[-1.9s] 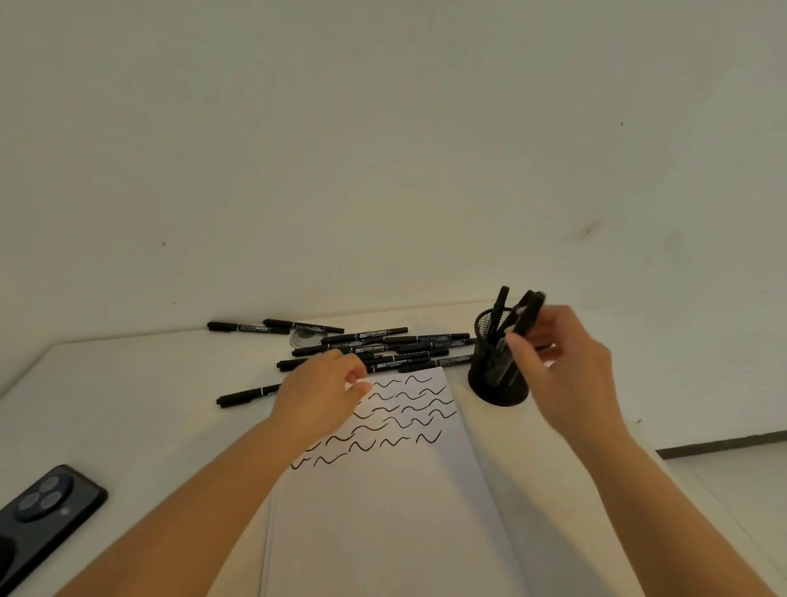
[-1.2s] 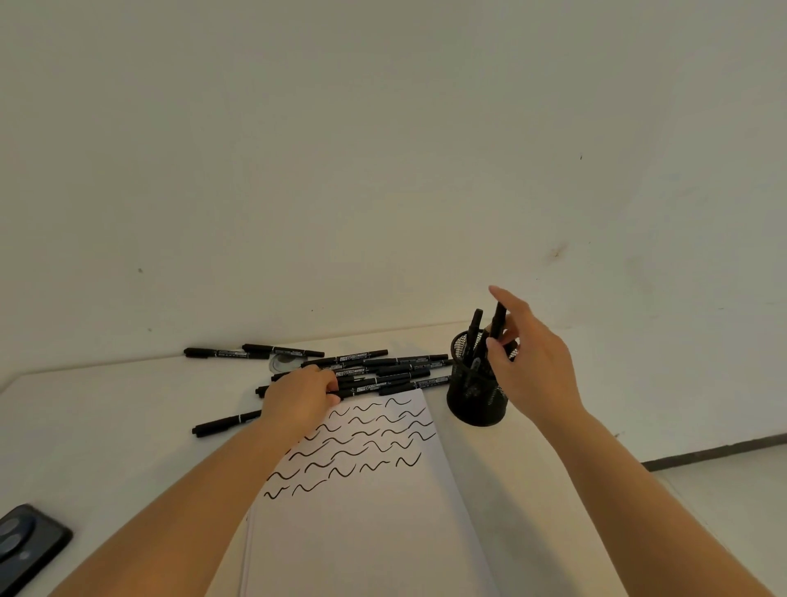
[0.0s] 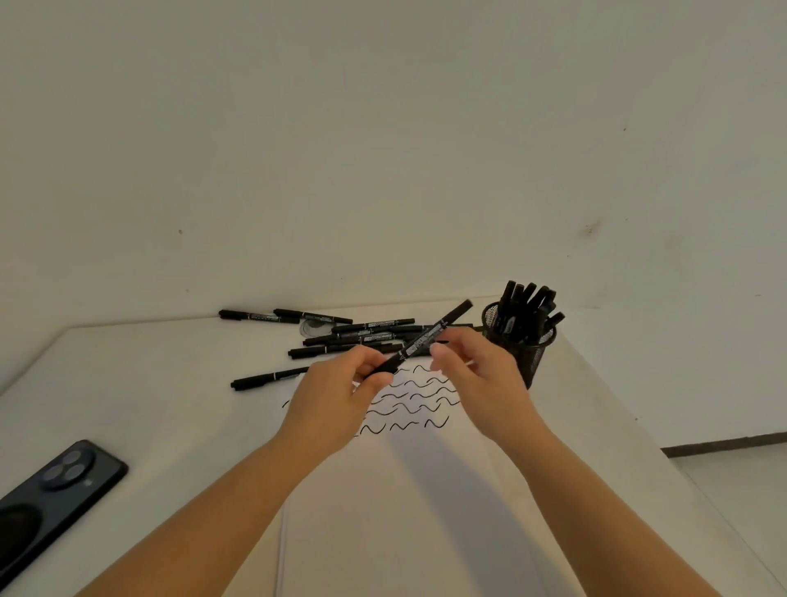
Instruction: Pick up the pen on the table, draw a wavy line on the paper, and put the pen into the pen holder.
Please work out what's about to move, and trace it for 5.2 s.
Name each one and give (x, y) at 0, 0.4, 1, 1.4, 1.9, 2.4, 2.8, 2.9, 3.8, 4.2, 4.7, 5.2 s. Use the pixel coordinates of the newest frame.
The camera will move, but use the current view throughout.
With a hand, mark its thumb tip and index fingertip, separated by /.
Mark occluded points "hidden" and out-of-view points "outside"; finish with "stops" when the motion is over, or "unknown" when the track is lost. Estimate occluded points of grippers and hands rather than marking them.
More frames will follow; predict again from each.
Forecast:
black marker pen: (421, 340) (436, 372) (495, 384) (493, 389) (507, 387) (467, 413) (434, 427) (434, 428) (406, 406) (368, 407) (483, 286) (522, 288)
black marker pen: (278, 375) (278, 375) (278, 375) (278, 375) (278, 375) (278, 375) (278, 375) (278, 375) (278, 375) (278, 375) (285, 374) (300, 352)
left hand: (387, 370)/(388, 360) (389, 407)/(390, 400) (383, 431)/(387, 425) (383, 431)/(387, 426) (393, 439)/(396, 435) (394, 441)/(398, 441) (397, 443)/(400, 448) (395, 444)/(399, 450) (379, 426)/(383, 433) (361, 409)/(363, 403) (278, 373)/(276, 364) (291, 353)/(290, 352)
right hand: (428, 346)/(425, 347) (436, 353)/(424, 374) (471, 380)/(470, 385) (469, 388)/(466, 395) (481, 377)/(479, 384) (453, 401)/(454, 412) (421, 421)/(424, 432) (415, 426)/(419, 435) (428, 411)/(431, 435) (367, 419)/(365, 403) (476, 281)/(482, 270) (518, 282)/(527, 260)

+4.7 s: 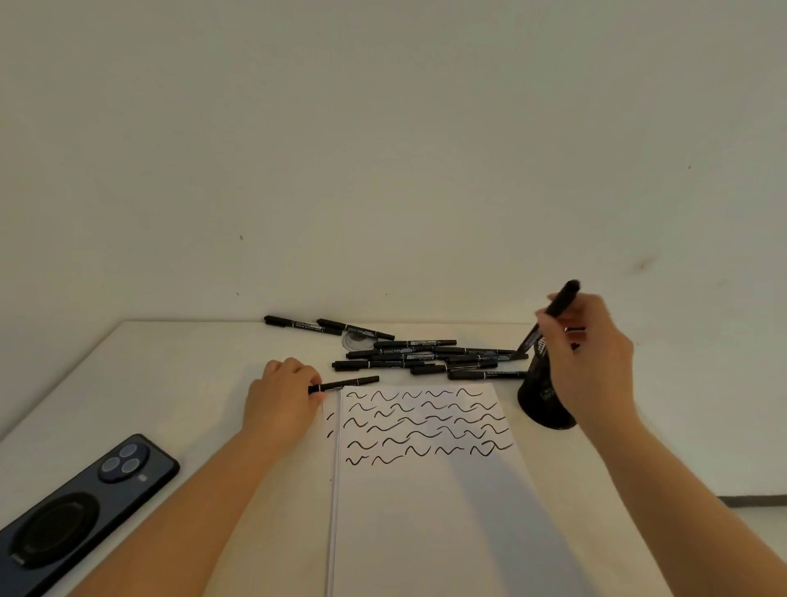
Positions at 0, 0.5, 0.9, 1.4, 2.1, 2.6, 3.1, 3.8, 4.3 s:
black marker pen: (547, 319) (583, 323) (562, 353) hidden hidden hidden hidden hidden hidden
black marker pen: (328, 386) (346, 367) (394, 365) (444, 364) (447, 406) (454, 429) (402, 449) (446, 431) (441, 429)
left hand: (321, 385)/(319, 376) (338, 367)/(336, 365) (371, 378)/(375, 380) (415, 387)/(429, 395) (390, 443)/(389, 486) (336, 481)/(352, 487) (325, 471)/(342, 483) (338, 446)/(352, 455) (347, 436)/(359, 439)
right hand: (539, 313)/(547, 303) (580, 317)/(590, 296) (556, 354)/(560, 320) (476, 366)/(471, 370) (429, 390)/(416, 421) (414, 425)/(407, 433) (374, 455)/(373, 460) (425, 418)/(420, 427) (437, 416)/(439, 426)

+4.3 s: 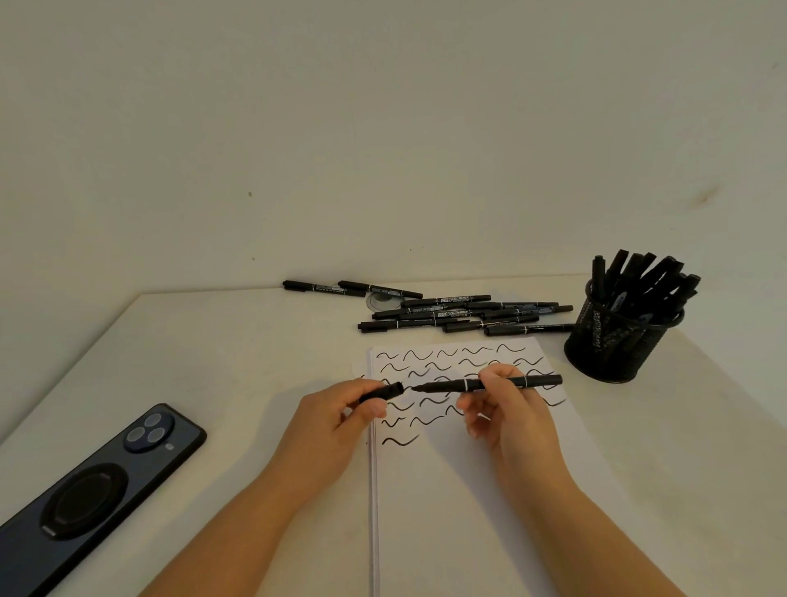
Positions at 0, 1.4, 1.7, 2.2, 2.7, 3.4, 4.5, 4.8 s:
black marker pen: (487, 384) (437, 399) (411, 393) (513, 349) (709, 235) (638, 297) hidden hidden
black marker pen: (489, 322) (489, 322) (489, 322) (489, 322) (489, 322) (498, 320) (481, 371) (462, 381)
left hand: (381, 397)/(395, 398) (383, 399)/(397, 417) (358, 371)/(363, 388) (506, 328)/(519, 328) (471, 302)/(474, 300) (477, 320)/(473, 311) (430, 398)/(452, 424) (425, 411)/(440, 432)
right hand: (480, 371)/(484, 381) (429, 397)/(429, 398) (438, 397)/(438, 403) (498, 357)/(495, 348) (717, 207)/(725, 208) (637, 292)/(636, 268) (476, 358)/(452, 374) (432, 384)/(417, 406)

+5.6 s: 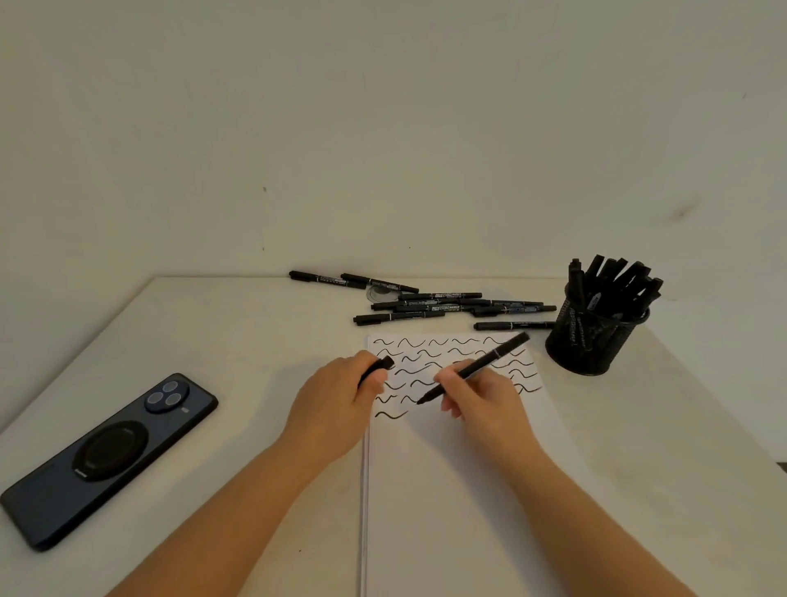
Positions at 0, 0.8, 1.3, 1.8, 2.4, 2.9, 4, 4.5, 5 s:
black marker pen: (473, 368) (488, 381) (487, 378) (458, 389) (456, 392) (459, 390) (593, 278) (649, 269) (616, 298)
left hand: (381, 363)/(382, 376) (380, 382)/(381, 388) (396, 397)/(400, 390) (405, 403)/(411, 398) (411, 396)/(417, 409) (413, 396)/(421, 418) (489, 285)/(495, 287) (481, 303)/(481, 295) (493, 309)/(486, 300)
right hand: (438, 372)/(434, 386) (460, 383)/(460, 392) (462, 372)/(457, 380) (449, 384)/(443, 385) (434, 395)/(439, 394) (435, 397)/(438, 393) (578, 289)/(589, 279) (638, 268)/(667, 213) (612, 295)/(611, 260)

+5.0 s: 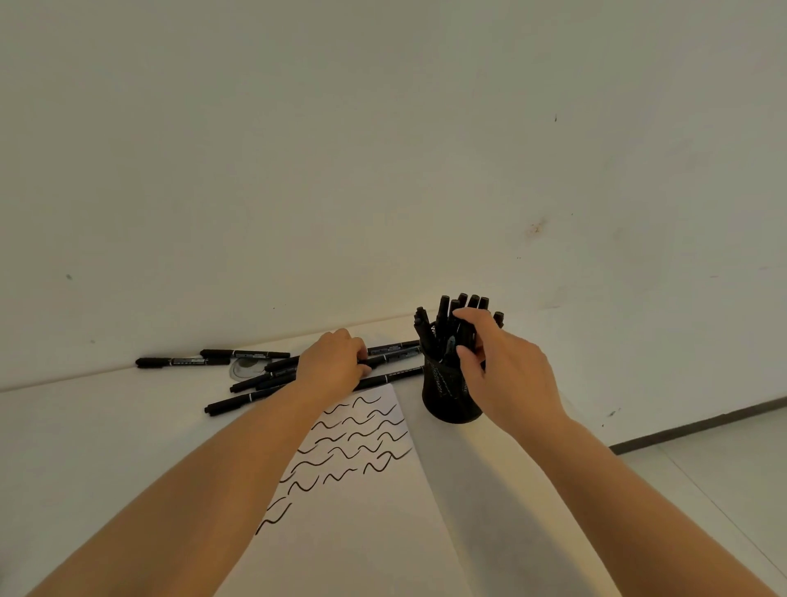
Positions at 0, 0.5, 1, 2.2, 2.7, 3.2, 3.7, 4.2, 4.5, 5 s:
black marker pen: (387, 358) (362, 330) (298, 381) (342, 442) (342, 471) (371, 455) (342, 474) (307, 496) (301, 504) (296, 505)
left hand: (371, 360)/(365, 350) (335, 343)/(328, 339) (273, 427)/(264, 427) (227, 479)/(236, 475) (231, 485)/(238, 497) (242, 494)/(253, 491) (258, 507)/(269, 494) (266, 518)/(281, 502) (255, 521)/(275, 519) (261, 521)/(267, 541)
right hand: (460, 341)/(453, 303) (448, 337)/(451, 304) (310, 398)/(305, 400) (325, 433)/(318, 447) (324, 475)/(317, 490) (347, 450)/(341, 459) (336, 457)/(319, 472) (305, 489)/(306, 488) (299, 498)/(300, 498) (292, 504)/(294, 505)

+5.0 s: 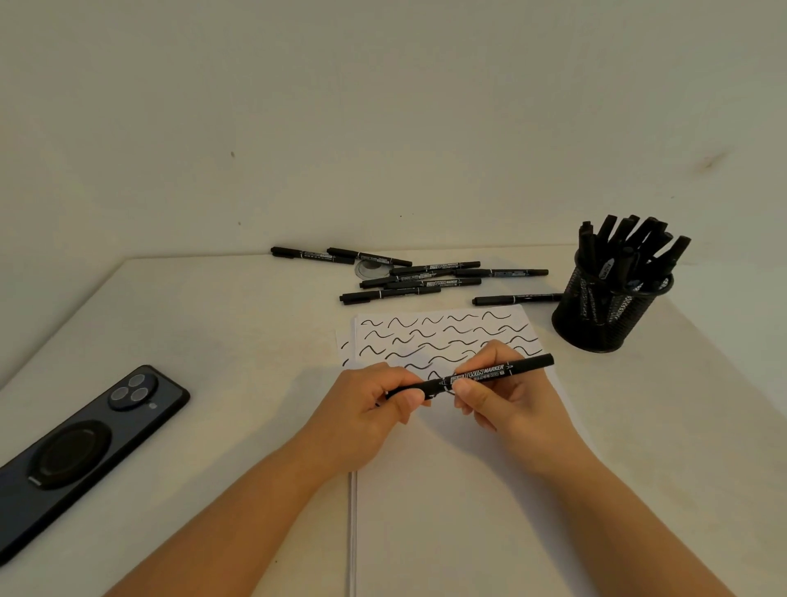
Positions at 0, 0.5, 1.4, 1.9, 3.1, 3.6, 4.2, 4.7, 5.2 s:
black marker pen: (471, 377) (449, 362) (653, 230) (695, 233) (647, 275) hidden hidden hidden hidden
black marker pen: (516, 299) (516, 299) (516, 299) (526, 297) (508, 257) (503, 355) (579, 361) (547, 359) (564, 361)
left hand: (422, 389)/(434, 404) (402, 372)/(398, 373) (480, 292)/(479, 280) (507, 285)/(503, 279) (477, 272)/(478, 275) (457, 390)/(464, 398) (438, 398)/(434, 388) (432, 395)/(431, 384) (429, 397)/(428, 392)
right hand: (451, 381)/(459, 380) (480, 355)/(480, 358) (648, 221)/(663, 203) (690, 229)/(724, 194) (623, 270)/(628, 242) (492, 347)/(469, 362) (544, 342)/(526, 362) (512, 364)/(511, 367) (530, 369)/(532, 376)

